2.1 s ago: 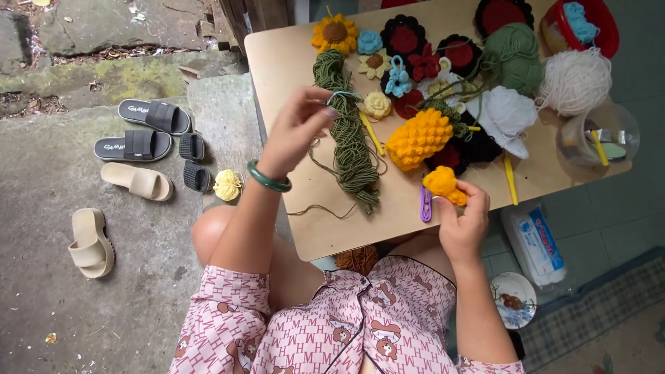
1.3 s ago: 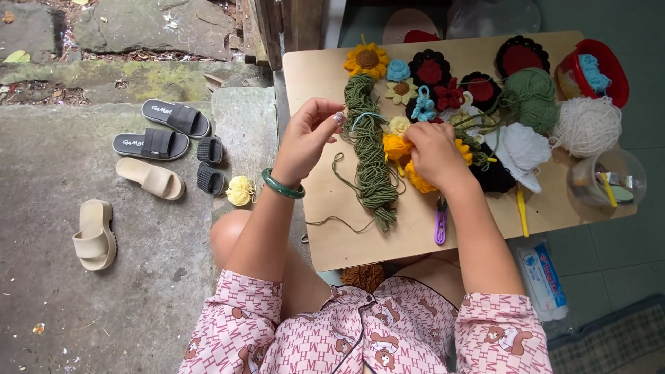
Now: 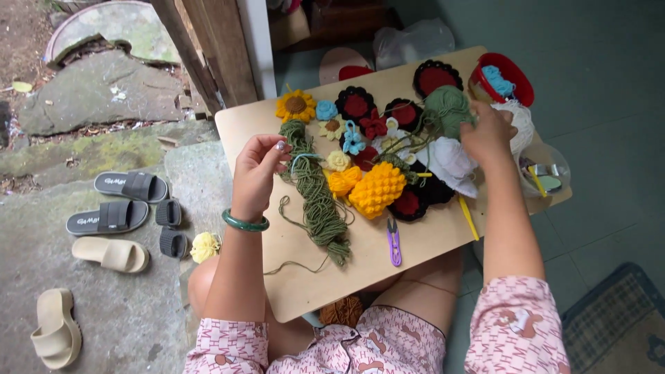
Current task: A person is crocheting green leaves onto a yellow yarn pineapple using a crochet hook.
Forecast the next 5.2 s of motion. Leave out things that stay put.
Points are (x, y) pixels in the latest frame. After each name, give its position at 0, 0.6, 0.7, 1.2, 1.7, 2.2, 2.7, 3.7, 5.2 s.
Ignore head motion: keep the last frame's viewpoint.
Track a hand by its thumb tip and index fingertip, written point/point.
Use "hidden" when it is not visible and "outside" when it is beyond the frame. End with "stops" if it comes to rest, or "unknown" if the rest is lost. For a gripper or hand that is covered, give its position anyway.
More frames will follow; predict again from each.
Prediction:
green yarn ball: (449, 111) (508, 59) (552, 29) (558, 73) (398, 187) (445, 210) (562, 88) (448, 139) (448, 139)
yellow crochet hook: (469, 218) (469, 218) (469, 218) (469, 218) (469, 218) (469, 218) (469, 218) hidden (495, 243)
left hand: (280, 145)/(282, 138) (282, 143)/(284, 136) (282, 144)/(285, 137) (304, 165)/(304, 131) (322, 192)/(336, 207) (125, 208)/(156, 222) outside (252, 348)/(266, 340) (351, 185)/(354, 184)
right hand: (460, 127)/(469, 106) (510, 98)/(545, 47) (546, 76)/(603, 18) (531, 152)/(643, 60) (417, 203)/(429, 148) (472, 205)/(474, 166) (589, 90)/(595, 71) (470, 207)/(475, 184) (489, 252)/(495, 242)

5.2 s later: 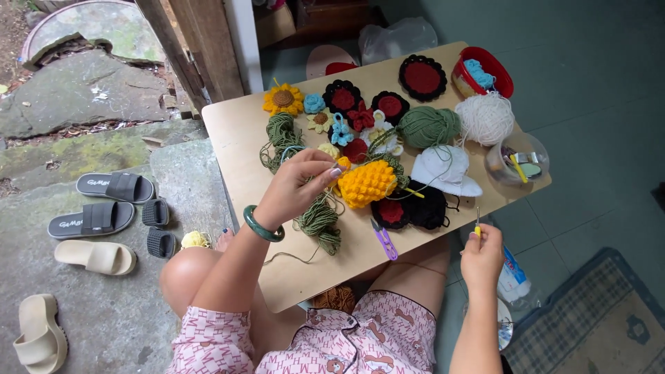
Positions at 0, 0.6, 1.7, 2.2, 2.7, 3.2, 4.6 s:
yellow crochet hook: (478, 229) (363, 238) (378, 223) (366, 232) (366, 242) (371, 233) (357, 232)
left hand: (337, 174)/(340, 174) (335, 190)/(354, 188) (358, 234)/(358, 230) (343, 218)/(346, 217) (345, 232)/(352, 227) (349, 237)/(357, 229) (338, 222)/(344, 215)
right hand: (474, 239)/(479, 229) (350, 231)/(351, 215) (369, 209)/(364, 207) (358, 219)/(354, 220) (353, 229)/(351, 226) (358, 219)/(352, 218) (359, 237)/(359, 229)

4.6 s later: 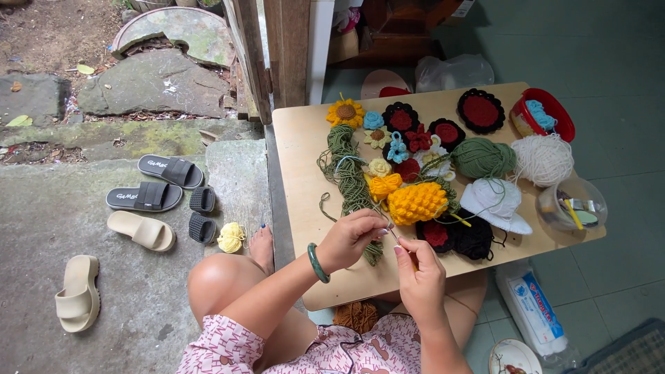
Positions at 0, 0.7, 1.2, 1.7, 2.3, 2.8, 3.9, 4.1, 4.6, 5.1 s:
yellow crochet hook: (401, 244) (398, 240) (396, 242) (403, 246) (413, 249) (514, 245) (568, 211) stops
yellow crochet hook: (461, 220) (461, 220) (461, 220) (461, 220) (461, 220) (461, 220) (456, 218) (456, 215) (516, 228) (416, 254)
left hand: (379, 233)/(387, 227) (379, 230)/(386, 221) (382, 235)/(389, 227) (384, 233)/(389, 231) (383, 238)/(391, 230) (378, 230)/(384, 222) (388, 225)/(392, 224) (388, 226)/(392, 224) (387, 222)/(390, 221) (382, 213)/(387, 214)
right hand: (398, 251)/(399, 243) (394, 249)/(394, 242) (395, 250)/(394, 243) (393, 251)/(389, 245) (395, 258)/(397, 241) (505, 256)/(514, 246) (451, 227)/(460, 220) (452, 222)/(457, 217) (529, 239)/(530, 235) (433, 266)/(438, 259)

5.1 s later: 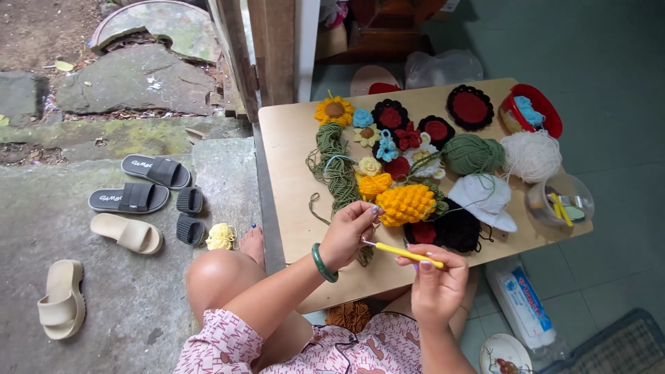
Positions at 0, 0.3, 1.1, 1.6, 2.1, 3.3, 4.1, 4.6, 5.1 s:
yellow crochet hook: (406, 253) (407, 265) (423, 269) (426, 270) (419, 274) (420, 284) (439, 277) stops
left hand: (373, 211)/(378, 212) (374, 216)/(379, 217) (383, 233)/(390, 225) (383, 235)/(389, 225) (385, 240)/(388, 235) (383, 254)/(383, 255) (389, 263)/(394, 258) stops
right hand: (425, 263)/(430, 256) (391, 259)/(386, 252) (408, 262)/(412, 247) (410, 263)/(412, 248) (403, 267)/(406, 253) (403, 276)/(402, 265) (414, 272)/(419, 263) stops

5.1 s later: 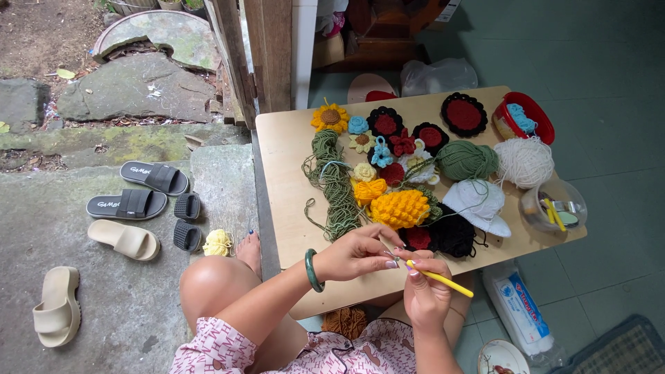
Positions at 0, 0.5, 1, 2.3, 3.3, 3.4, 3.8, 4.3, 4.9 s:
yellow crochet hook: (439, 277) (436, 282) (421, 298) (434, 287) (432, 290) (435, 287) (439, 286) (444, 275) (442, 285)
left hand: (390, 266)/(393, 264) (390, 266)/(388, 263) (393, 263)/(395, 256) (375, 245)/(377, 255) (388, 267)/(393, 275) (387, 265)/(392, 273) (387, 262)/(387, 263) (378, 259)/(386, 241) (381, 255)/(399, 248)
right hand: (413, 274)/(415, 265) (409, 276)/(415, 267) (399, 275)/(409, 276) (408, 279)/(413, 278) (406, 281)/(409, 275) (408, 280)/(414, 275) (413, 279)/(418, 272) (424, 275)/(427, 267) (417, 278)/(421, 272)

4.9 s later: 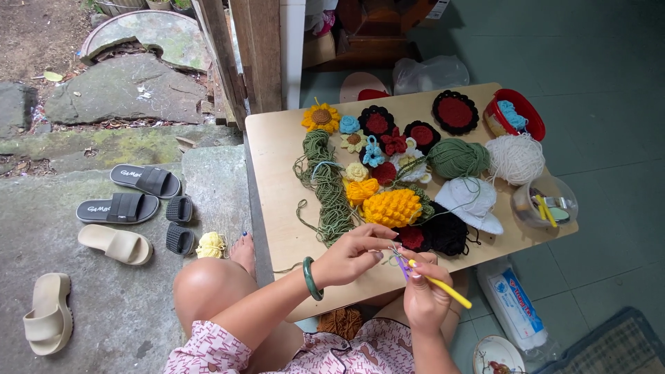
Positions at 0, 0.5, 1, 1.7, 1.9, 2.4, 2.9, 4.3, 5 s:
yellow crochet hook: (439, 284) (441, 282) (441, 278) (414, 295) (429, 296) (446, 290) (438, 295) (449, 292) (439, 291)
left hand: (377, 255)/(395, 247) (380, 261)/(396, 248) (381, 265)/(393, 256) (394, 257)/(399, 239) (393, 259)/(401, 243) (390, 265)/(401, 252) (390, 267)/(401, 251) (380, 264)/(397, 247) (387, 269)/(402, 255)
right hand: (414, 277)/(417, 271) (415, 276)/(419, 270) (418, 277)/(419, 272) (401, 269)/(399, 272) (405, 273)/(410, 276) (422, 283)/(422, 282) (411, 284)/(411, 285) (425, 287)/(426, 290) (416, 286)/(415, 281)

